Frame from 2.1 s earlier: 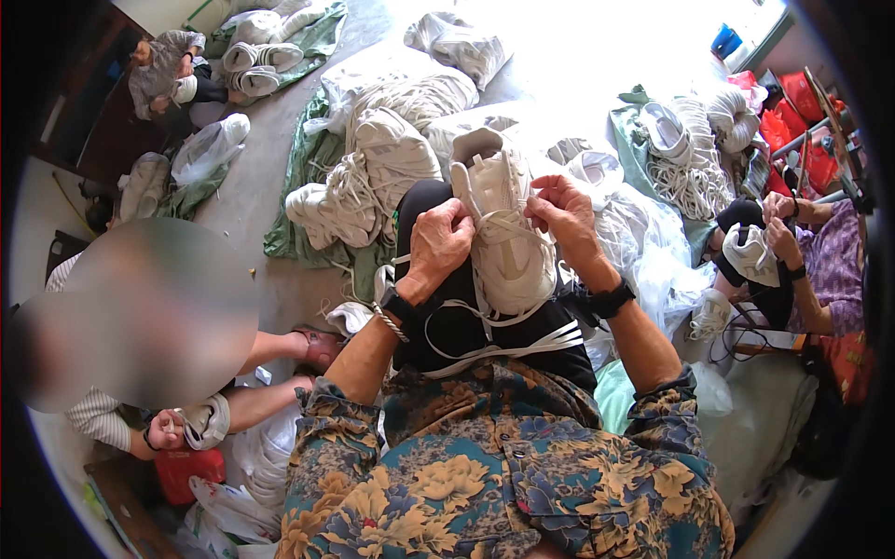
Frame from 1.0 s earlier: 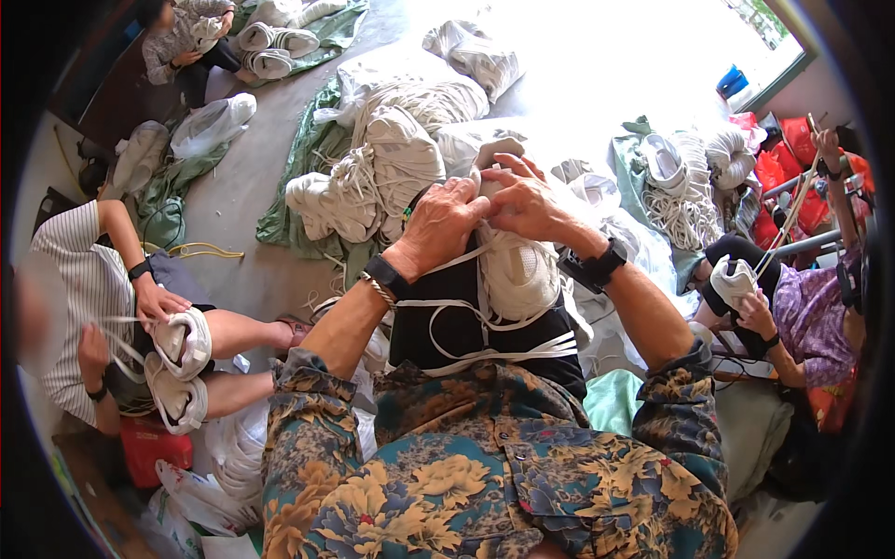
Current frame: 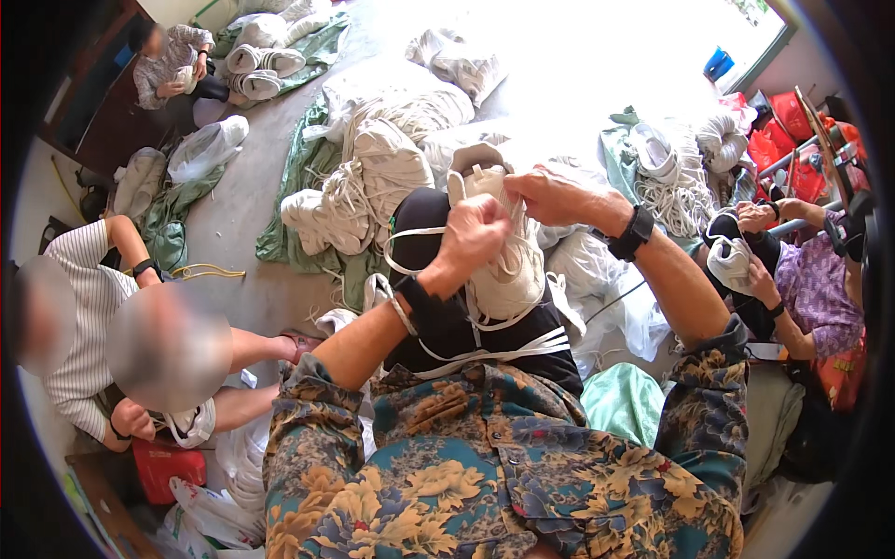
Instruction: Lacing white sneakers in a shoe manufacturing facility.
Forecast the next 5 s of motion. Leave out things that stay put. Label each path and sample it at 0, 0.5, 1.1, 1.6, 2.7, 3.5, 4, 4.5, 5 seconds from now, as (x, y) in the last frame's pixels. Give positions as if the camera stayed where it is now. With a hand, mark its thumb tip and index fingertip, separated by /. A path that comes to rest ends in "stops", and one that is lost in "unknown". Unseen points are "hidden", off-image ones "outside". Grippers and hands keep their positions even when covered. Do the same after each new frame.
white flat shoelace: (512, 221) (508, 217) (436, 205) (494, 210) (483, 225) (496, 207) (506, 200) (487, 210) (479, 212)
left hand: (508, 221)/(510, 228) (509, 209)/(512, 207) (349, 213)/(353, 211) (348, 215)/(352, 214) (468, 252)/(464, 248) (481, 218)/(467, 212) (469, 214)/(472, 218) (454, 219)/(451, 230) (397, 228)/(400, 239)
right hand: (530, 199)/(518, 194) (528, 205)/(524, 202) (458, 239)/(457, 238) (673, 110)/(668, 106) (510, 201)/(512, 197) (577, 155)/(582, 156) (631, 117)/(635, 119) (523, 220)/(523, 213) (517, 203)/(512, 199)

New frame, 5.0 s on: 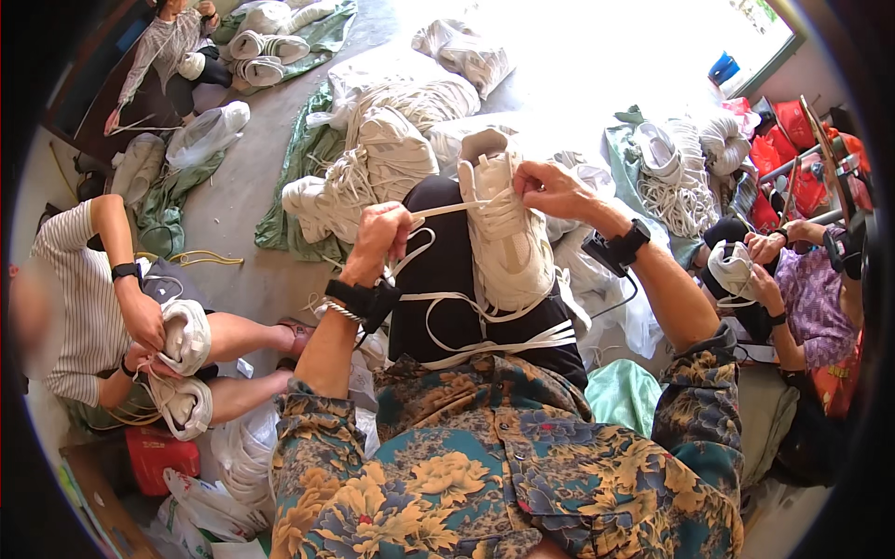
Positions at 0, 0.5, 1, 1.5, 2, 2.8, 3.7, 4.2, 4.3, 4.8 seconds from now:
white flat shoelace: (489, 204) (501, 200) (505, 203) (519, 209) (505, 212) (504, 212) (497, 218) (516, 209) (519, 209) (515, 200)
left hand: (406, 218)/(409, 228) (438, 194)/(437, 169) (442, 225)/(450, 217) (474, 207)/(478, 210) (468, 210)/(467, 217) (476, 201)/(482, 183) (559, 274)/(549, 276) (509, 196)/(519, 189) (512, 194)/(522, 187) (499, 186)/(499, 191)
right hand: (527, 197)/(522, 192) (709, 171)/(703, 151) (757, 231)/(755, 222) (758, 298)/(756, 291) (692, 247)/(690, 239) (537, 205)/(538, 178) (535, 195)/(531, 171) (538, 195)/(516, 171) (542, 193)/(517, 172) (530, 193)/(526, 185)

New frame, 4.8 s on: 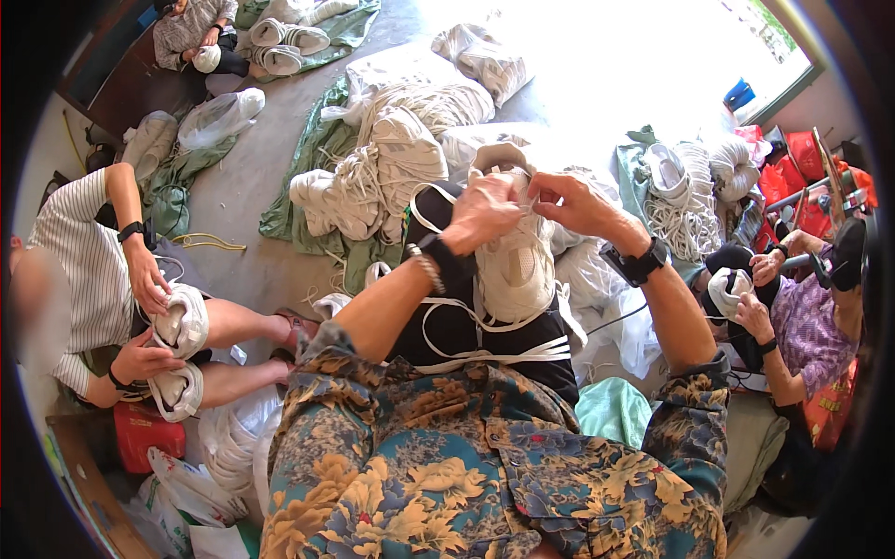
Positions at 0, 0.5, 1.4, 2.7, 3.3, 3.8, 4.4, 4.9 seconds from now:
white flat shoelace: (523, 211) (461, 205) (515, 204) (506, 209) (491, 213) (471, 209) (472, 216) (497, 205)
left hand: (508, 196)/(507, 200) (418, 193)/(420, 199) (497, 200)/(490, 199) (496, 207)/(489, 208) (464, 199)/(458, 200) (492, 264)/(499, 254) (504, 242)/(508, 239) (498, 193)/(495, 189)
right hand: (539, 205)/(535, 197) (469, 232)/(457, 218) (538, 177)/(538, 174) (524, 197)/(521, 191) (516, 189)/(513, 185) (499, 204)/(497, 200) (484, 181)/(481, 175) (504, 192)/(504, 190)

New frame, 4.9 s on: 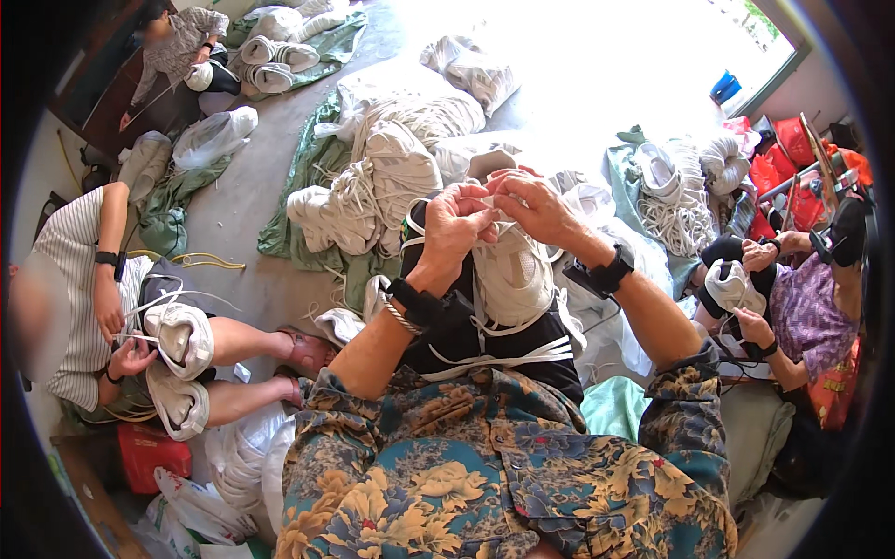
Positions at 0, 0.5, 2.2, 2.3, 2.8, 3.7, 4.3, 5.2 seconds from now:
white flat shoelace: (492, 212) (503, 220) (506, 213) (504, 217) (506, 213) (521, 222) (504, 215) (500, 218)
left hand: (493, 201)/(490, 197) (490, 207)/(486, 191) (471, 212)/(468, 205) (477, 226)/(469, 222) (330, 244)/(326, 250) (517, 214)/(518, 206) (472, 210)/(474, 209) (485, 224)/(479, 224)
right hand: (498, 200)/(498, 198) (510, 194)/(514, 193) (566, 169)/(564, 173) (555, 172)/(547, 176) (778, 188)/(778, 194) (528, 215)/(523, 211) (538, 208)/(536, 206) (517, 206)/(517, 202)

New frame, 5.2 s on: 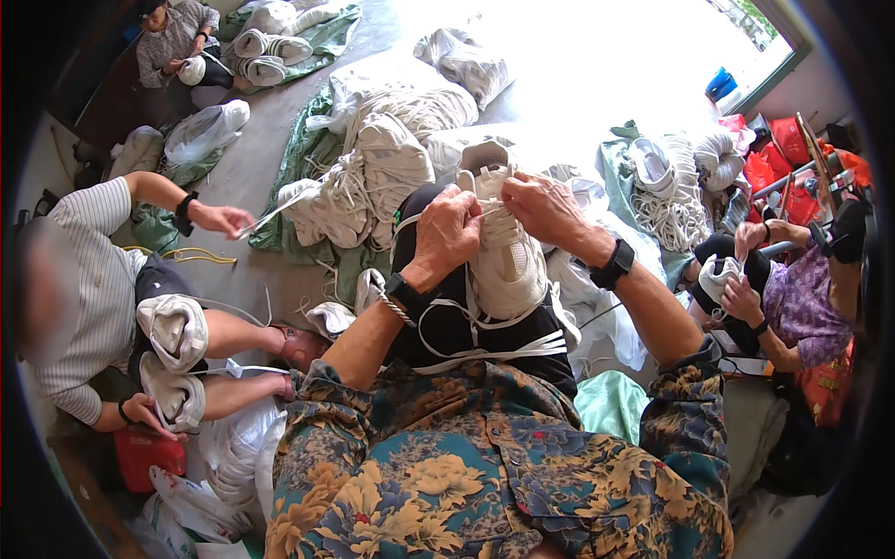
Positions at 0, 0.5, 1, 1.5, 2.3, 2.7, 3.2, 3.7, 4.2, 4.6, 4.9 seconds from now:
white flat shoelace: (494, 210) (503, 206) (502, 206) (479, 208) (492, 208) (479, 213) (477, 218) (506, 200) (496, 219) (510, 207) (478, 196)
left hand: (479, 216)/(473, 216) (465, 218)/(479, 194) (400, 198)/(408, 202) (245, 296)/(244, 303) (461, 208)/(463, 222) (466, 211)/(465, 215) (469, 206)/(471, 223) (501, 187)/(502, 178) (584, 284)/(579, 284) (507, 183)/(505, 187) (427, 181)/(427, 184)
right hand: (511, 198)/(511, 195) (551, 189)/(551, 185) (635, 169)/(628, 152) (527, 199)/(525, 203) (534, 167)/(535, 169) (488, 199)/(482, 197) (488, 207)/(483, 201) (524, 173)/(524, 171) (527, 181)/(503, 174) (524, 186)/(513, 185) (520, 194)/(517, 187)

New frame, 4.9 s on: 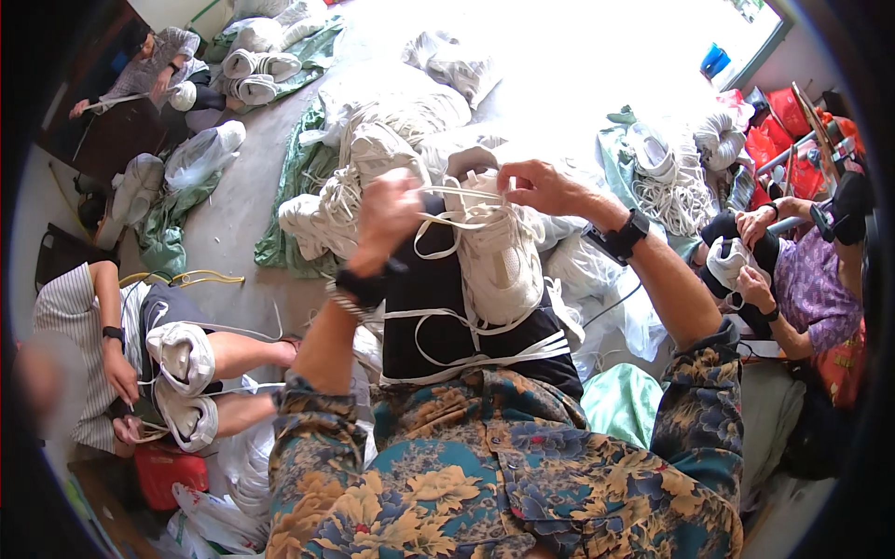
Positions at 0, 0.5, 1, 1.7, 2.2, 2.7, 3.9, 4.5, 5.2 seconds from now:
white flat shoelace: (466, 203) (460, 202) (473, 205) (489, 196) (494, 208) (495, 200) (488, 205) (474, 207) (494, 204)
left hand: (413, 192)/(414, 195) (363, 204)/(372, 206) (284, 262)/(291, 256) (432, 187)/(437, 185) (433, 202)/(433, 207) (450, 224)/(452, 216) (461, 216)/(461, 209) (407, 222)/(410, 233) (453, 208)/(457, 208)
right hand: (508, 196)/(504, 190) (497, 144)/(492, 157) (580, 102)/(573, 111) (664, 115)/(661, 119) (649, 128)/(642, 131) (650, 114)/(644, 118) (517, 206)/(523, 204) (504, 198)/(504, 191) (734, 163)/(730, 155)

